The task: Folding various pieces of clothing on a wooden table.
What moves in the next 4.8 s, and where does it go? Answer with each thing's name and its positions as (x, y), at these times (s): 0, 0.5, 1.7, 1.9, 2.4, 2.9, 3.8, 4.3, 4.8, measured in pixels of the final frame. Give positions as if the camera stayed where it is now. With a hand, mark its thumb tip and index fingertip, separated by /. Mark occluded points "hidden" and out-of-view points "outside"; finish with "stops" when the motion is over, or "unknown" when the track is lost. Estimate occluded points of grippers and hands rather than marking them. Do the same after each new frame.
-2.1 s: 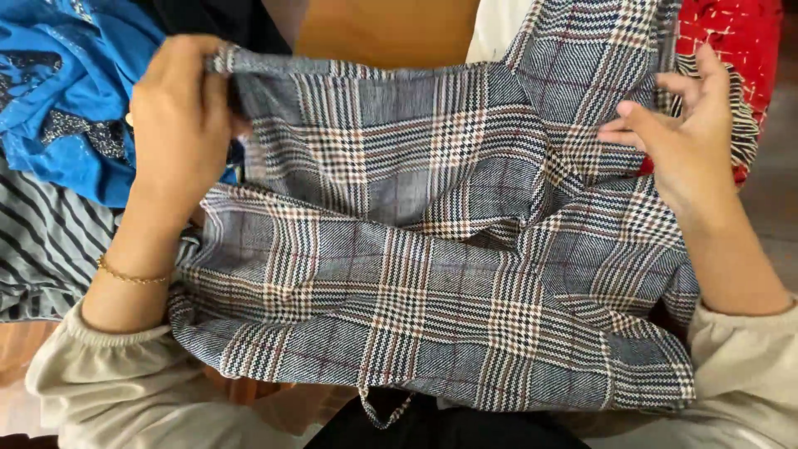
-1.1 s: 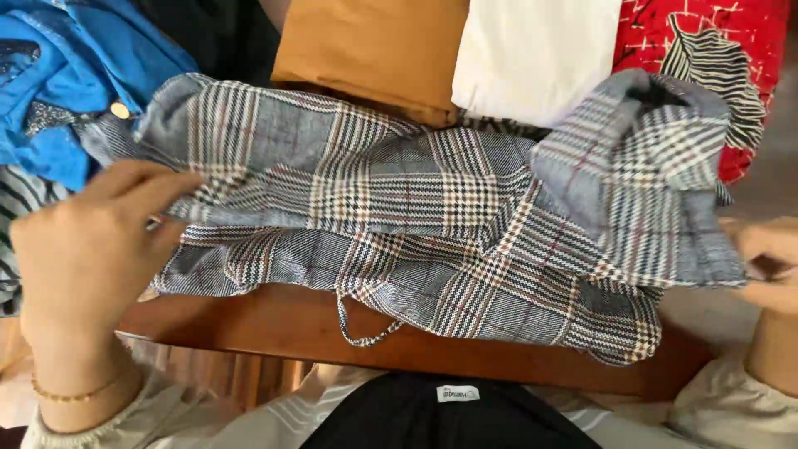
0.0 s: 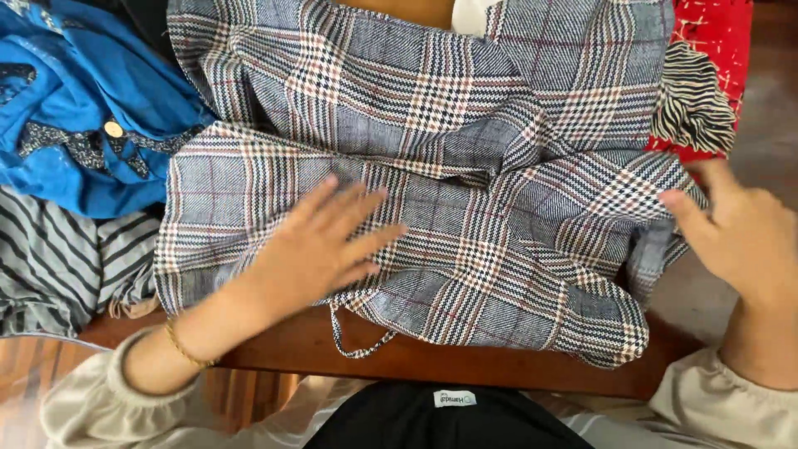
gray plaid garment: (424, 175) (424, 180) (418, 196) (417, 197) (418, 191) (414, 195) (407, 208) (414, 190) (417, 183)
left hand: (371, 267)/(397, 220) (372, 297)/(386, 227) (229, 311)/(245, 297) (206, 248)/(232, 232) (115, 203)/(135, 198) (160, 241)/(163, 244) (112, 247)/(145, 243) (213, 200)/(201, 192) (199, 209)/(183, 204)
right hand: (664, 194)/(692, 171) (637, 257)/(627, 243) (608, 264)/(604, 260) (572, 271)/(575, 263) (676, 243)/(667, 224) (599, 285)/(588, 285) (651, 288)/(632, 285) (549, 258)/(563, 220) (551, 303)/(483, 275)

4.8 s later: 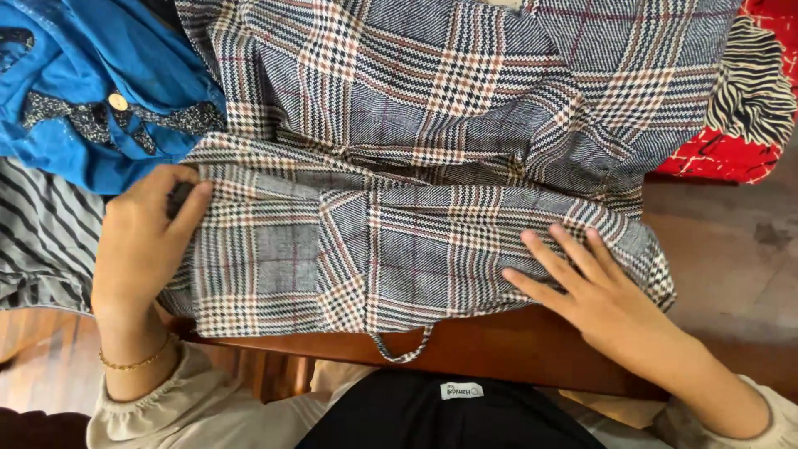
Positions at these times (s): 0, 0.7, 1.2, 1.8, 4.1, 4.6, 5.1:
gray plaid garment: (436, 168) (447, 162) (452, 149) (455, 165) (469, 175) (445, 209) (444, 268)
left hand: (208, 188)/(192, 182) (314, 300)/(350, 301) (278, 258)/(294, 245) (268, 303)/(311, 259) (332, 30)/outside (59, 71)/(76, 53) (137, 344)/(176, 305)
right hand: (571, 301)/(501, 269) (605, 290)/(541, 261) (619, 270)/(597, 266) (610, 320)/(582, 311) (751, 75)/(784, 46) unknown

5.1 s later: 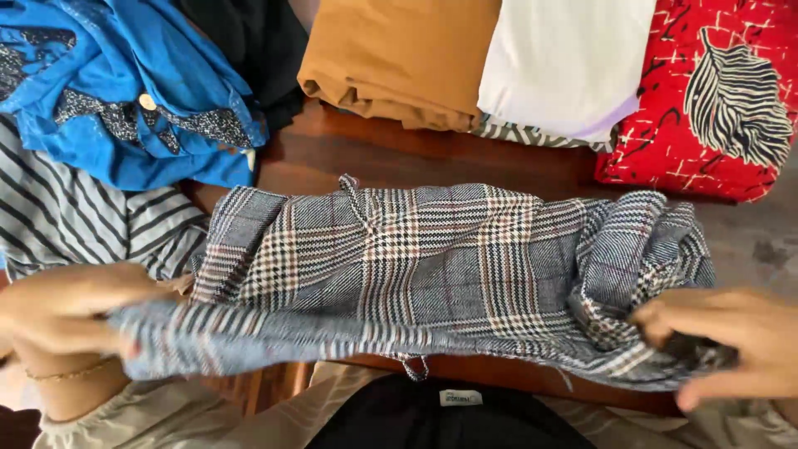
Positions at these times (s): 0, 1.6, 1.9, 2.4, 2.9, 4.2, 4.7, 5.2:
gray plaid garment: (449, 274) (466, 260) (446, 258) (447, 259) (425, 255) (426, 255) (507, 253) (500, 251)
left hand: (139, 340)/(179, 303) (276, 213)/(260, 185) (297, 303)/(294, 279) (273, 263)/(270, 213) (405, 322)/(393, 170) (370, 336)/(390, 249) (346, 300)/(371, 245) (389, 336)/(402, 312)
right hand: (685, 393)/(661, 341) (789, 262)/(774, 218) (623, 305)/(684, 181) (692, 217)/(676, 188) (505, 321)/(450, 306) (530, 302)/(534, 224) (620, 293)/(632, 217) (495, 362)/(491, 347)

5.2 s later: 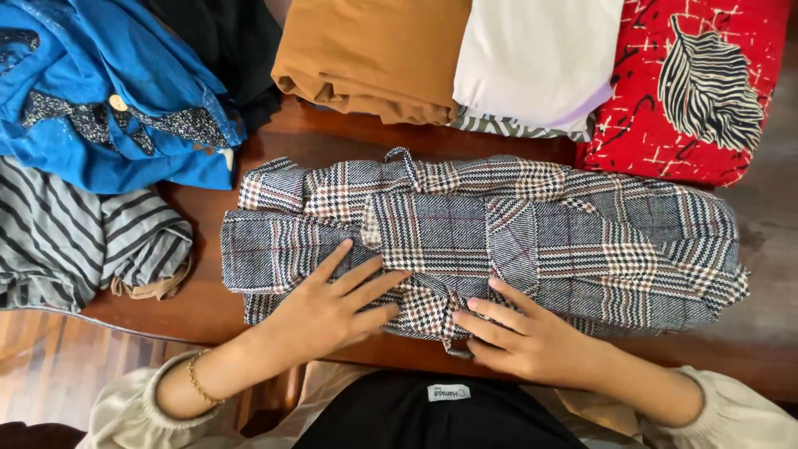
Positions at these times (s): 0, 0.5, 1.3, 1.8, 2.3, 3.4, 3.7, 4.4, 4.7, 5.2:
gray plaid garment: (486, 247) (490, 247) (476, 243) (471, 258) (476, 253) (479, 252) stops
left hand: (377, 336)/(389, 311) (373, 302)/(378, 284) (357, 305)/(362, 285) (388, 169)/(413, 134) (377, 190)/(395, 160) (261, 164)/(289, 150) (380, 286)/(420, 274) (402, 367)/(458, 370) (410, 321)/(434, 252) (399, 280)/(388, 248)
right hand: (484, 358)/(480, 344) (513, 363)/(504, 358) (697, 373)/(686, 336) (483, 253)/(457, 198) (458, 255)/(444, 197) (457, 253)/(442, 197) (467, 257)/(452, 188) (598, 315)/(619, 306) (560, 249)/(542, 213) (620, 300)/(625, 290)

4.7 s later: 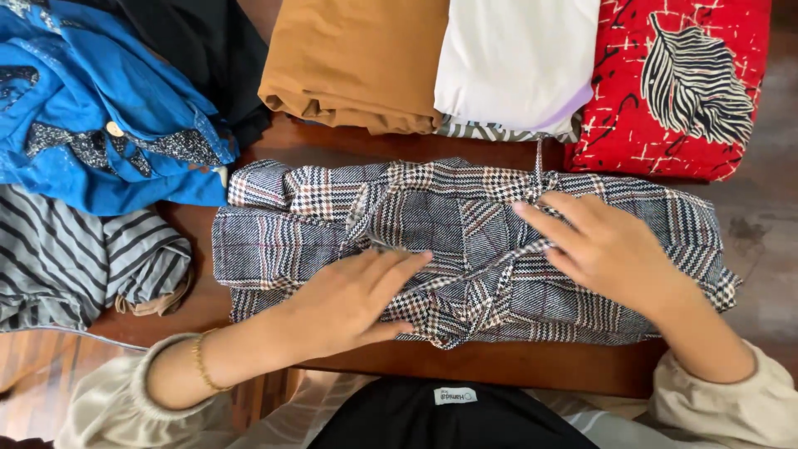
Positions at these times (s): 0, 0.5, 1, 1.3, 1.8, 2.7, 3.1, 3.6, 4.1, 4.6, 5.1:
gray plaid garment: (471, 253) (473, 252) (473, 254) (469, 257) (471, 249) (464, 249) (421, 243) (388, 244) (391, 256) (398, 266) (431, 247)
left hand: (405, 325)/(424, 256) (395, 287)/(382, 257) (473, 333)/(501, 283) (429, 284)/(458, 270) (468, 366)/(511, 334) (457, 340)/(486, 290) (449, 345)/(470, 300) (453, 329)/(466, 308) (421, 264)/(419, 256) (388, 344)/(384, 335) (432, 318)/(474, 316)
right hand: (551, 248)/(529, 214) (609, 295)/(614, 284) (553, 239)/(542, 226) (570, 267)/(556, 255) (540, 237)/(540, 228) (683, 298)/(699, 275) (602, 320)/(542, 250) (522, 328)/(490, 282) (518, 195)/(510, 175) (425, 207)/(432, 198) (524, 234)/(514, 220)

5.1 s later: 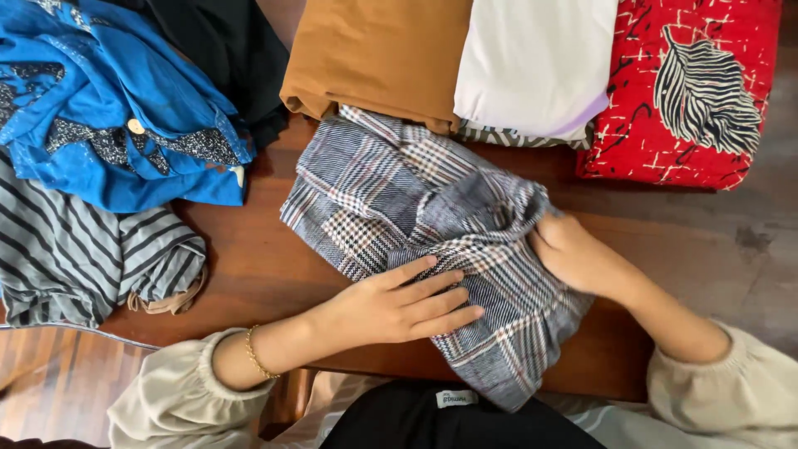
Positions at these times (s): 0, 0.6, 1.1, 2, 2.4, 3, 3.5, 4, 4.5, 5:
gray plaid garment: (436, 243) (441, 257) (412, 213) (397, 219) (392, 221) (398, 219) (394, 233) (393, 231) (403, 241) (406, 244)
left hand: (438, 313)/(482, 311) (419, 320)/(451, 294) (352, 266)/(357, 239) (352, 314)/(310, 291) (381, 346)/(384, 342) (373, 194)/(370, 150) (408, 130)/(396, 136) (380, 152)/(360, 138) (392, 183)/(374, 172) (403, 188)/(390, 166)
right hand: (527, 233)/(518, 218) (540, 250)/(502, 262) (495, 201)/(489, 220) (496, 158)/(502, 120) (432, 130)/(441, 120) (484, 216)/(506, 183) (509, 214)/(499, 209) (500, 215)/(495, 198) (511, 206)/(505, 199) (510, 210)/(532, 183)

